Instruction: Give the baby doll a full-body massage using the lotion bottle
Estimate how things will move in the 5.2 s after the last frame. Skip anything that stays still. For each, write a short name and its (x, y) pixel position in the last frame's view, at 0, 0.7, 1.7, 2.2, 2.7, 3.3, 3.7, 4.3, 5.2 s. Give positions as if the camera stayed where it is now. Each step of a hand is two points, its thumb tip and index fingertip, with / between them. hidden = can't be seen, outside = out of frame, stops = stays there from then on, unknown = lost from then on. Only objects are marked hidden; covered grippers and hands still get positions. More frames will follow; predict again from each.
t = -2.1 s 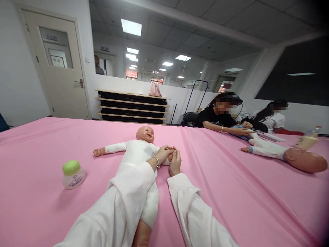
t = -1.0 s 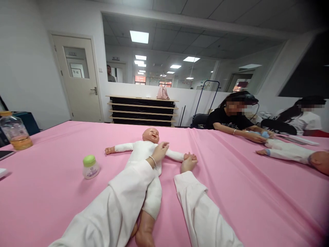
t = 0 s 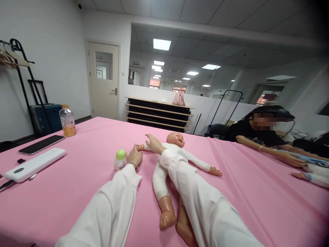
baby doll in white bodysuit: (174, 152) (173, 156) (175, 158) (174, 158) (174, 158) (174, 158) (178, 163) stops
left hand: (142, 151)/(136, 144) (137, 146)/(135, 142) (143, 144)/(143, 143) (141, 144)/(143, 143) (144, 145)/(143, 143) (139, 146)/(139, 149) (155, 175)/(156, 166) (164, 198)/(168, 185) (166, 208)/(163, 182)
right hand: (148, 142)/(146, 136) (140, 144)/(138, 144) (141, 142)/(141, 140) (143, 142)/(140, 142) (144, 141)/(141, 143) (142, 144)/(142, 144) (183, 246)/(165, 223) (158, 217)/(157, 209) (169, 190)/(163, 196)

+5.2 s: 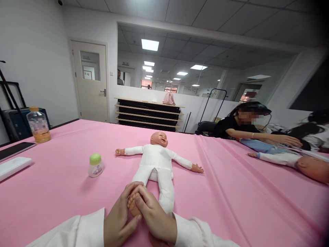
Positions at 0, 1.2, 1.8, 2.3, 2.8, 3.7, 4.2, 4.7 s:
left hand: (136, 211)/(134, 184) (133, 191)/(138, 181) (133, 191)/(139, 186) (138, 205)/(140, 185) (131, 183)/(137, 179) (190, 246)/(202, 224) (192, 235)/(195, 215) (189, 228)/(200, 211)
right hand: (135, 192)/(130, 200) (131, 202)/(126, 193) (129, 222)/(125, 195) (135, 197)/(127, 194) (125, 243)/(112, 227) (193, 242)/(189, 225) (177, 229)/(183, 198) (179, 229)/(187, 200)

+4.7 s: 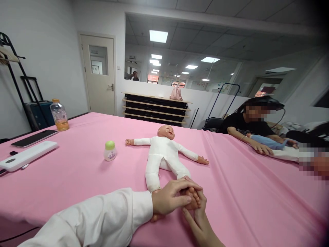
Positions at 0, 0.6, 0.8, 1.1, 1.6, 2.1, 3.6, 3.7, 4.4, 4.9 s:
left hand: (195, 200)/(205, 189) (195, 204)/(206, 190) (195, 200)/(205, 192) (196, 209)/(208, 193) (197, 205)/(210, 200) (200, 211)/(208, 205) (196, 201)/(209, 207) (195, 203)/(209, 207) (197, 198)/(207, 206) (197, 200)/(202, 202)
right hand: (185, 205)/(193, 182) (192, 201)/(192, 183) (190, 202)/(190, 184) (199, 200)/(191, 182) (194, 201)/(190, 184) (187, 208)/(190, 187) (188, 206)/(190, 187) (191, 205)/(190, 187) (192, 203)/(189, 185) (184, 206)/(185, 185)

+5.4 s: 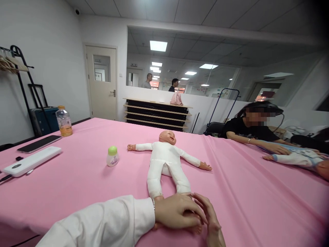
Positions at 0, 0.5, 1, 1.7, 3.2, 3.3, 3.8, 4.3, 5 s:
left hand: (200, 222)/(211, 226) (194, 203)/(201, 208) (151, 156)/(154, 155) (152, 158)/(153, 155) stops
right hand: (218, 221)/(195, 196) (199, 209)/(193, 201) (179, 158)/(179, 157) (178, 159)/(177, 156) (179, 160)/(178, 158) (178, 160)/(178, 157) (178, 160)/(178, 158) (176, 159)/(175, 156) (181, 160)/(180, 156)

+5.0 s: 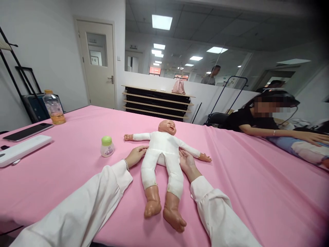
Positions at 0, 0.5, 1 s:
right hand: (180, 151)/(180, 147) (177, 154)/(179, 146) (174, 150)/(173, 145)

